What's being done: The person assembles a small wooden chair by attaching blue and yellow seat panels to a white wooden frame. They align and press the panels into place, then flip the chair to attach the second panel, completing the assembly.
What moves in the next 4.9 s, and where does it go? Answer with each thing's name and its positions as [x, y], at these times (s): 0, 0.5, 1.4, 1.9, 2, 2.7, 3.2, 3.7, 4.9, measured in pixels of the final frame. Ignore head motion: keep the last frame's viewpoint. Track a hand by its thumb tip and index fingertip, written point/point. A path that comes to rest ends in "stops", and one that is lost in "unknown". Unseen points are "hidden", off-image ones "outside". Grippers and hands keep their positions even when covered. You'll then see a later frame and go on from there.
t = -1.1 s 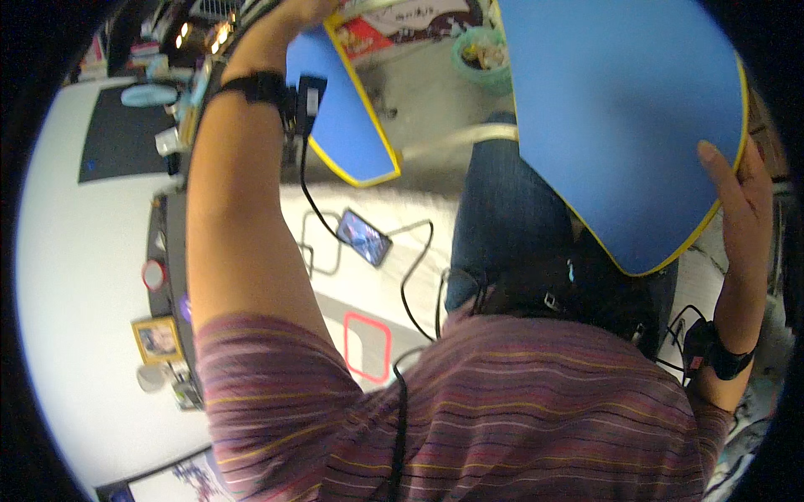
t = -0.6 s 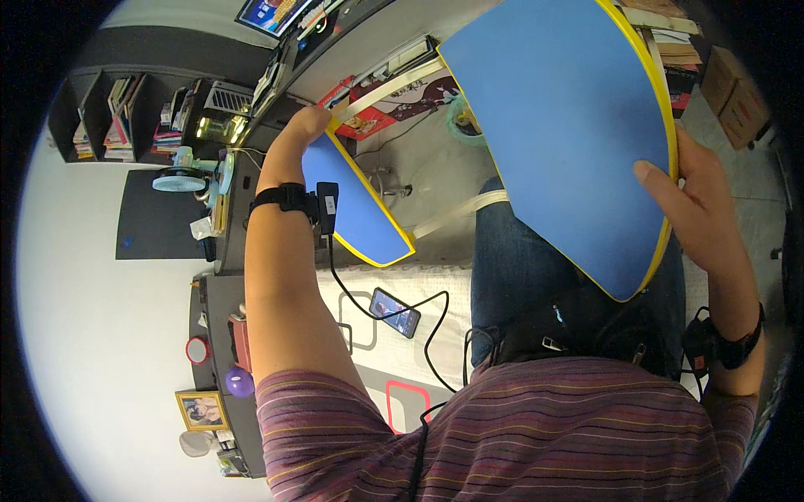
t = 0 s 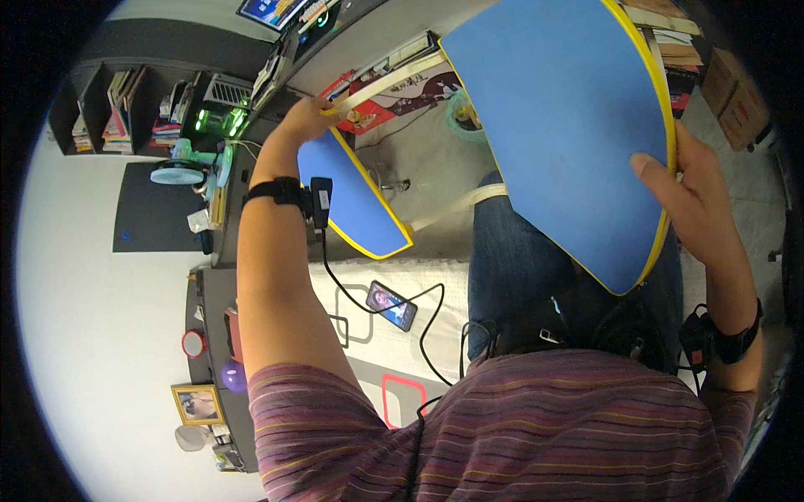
small blue chair with yellow trim and white frame: [528, 128] [537, 163] [538, 163] [538, 159] [537, 160] [520, 126] [522, 111] [521, 105] [554, 137]
left hand: [342, 117]/[331, 112] [337, 113]/[335, 105] [345, 107]/[343, 97] [356, 119]/[344, 97] [357, 119]/[344, 96] [278, 141]/[309, 138] [284, 147]/[309, 151] [303, 122]/[320, 151] [432, 39]/[409, 53]
right hand: [640, 161]/[631, 141] [648, 135]/[639, 109] [647, 117]/[644, 88] [647, 139]/[640, 121] [647, 133]/[642, 114] [638, 125]/[630, 109] [660, 91]/[655, 108] [630, 50]/[633, 72] [634, 143]/[636, 164]

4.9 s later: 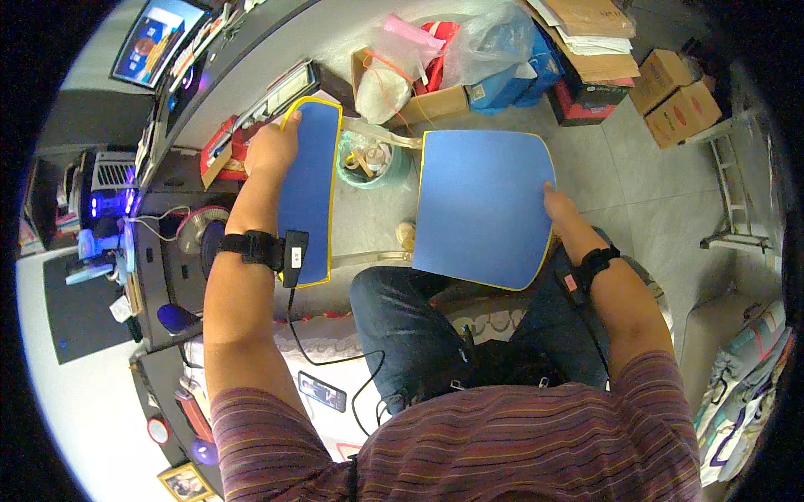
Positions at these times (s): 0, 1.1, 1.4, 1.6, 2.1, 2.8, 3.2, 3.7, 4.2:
small blue chair with yellow trim and white frame: [450, 203] [460, 194] [454, 194] [448, 189] [442, 180] [447, 184] [450, 175] [449, 173] [442, 195]
left hand: [298, 113]/[277, 129] [324, 84]/[305, 104] [321, 82]/[309, 105] [322, 78]/[313, 102] [320, 80]/[313, 110] [315, 83]/[309, 112] [308, 87]/[304, 109] [320, 83]/[306, 103] [324, 81]/[311, 102]
right hand: [544, 180]/[546, 196] [531, 165]/[546, 165] [433, 111]/[432, 105] [387, 86]/[382, 91] [368, 88]/[359, 95] [386, 105]/[381, 99] [359, 137]/[360, 106] [359, 144]/[360, 107] [503, 143]/[525, 123]

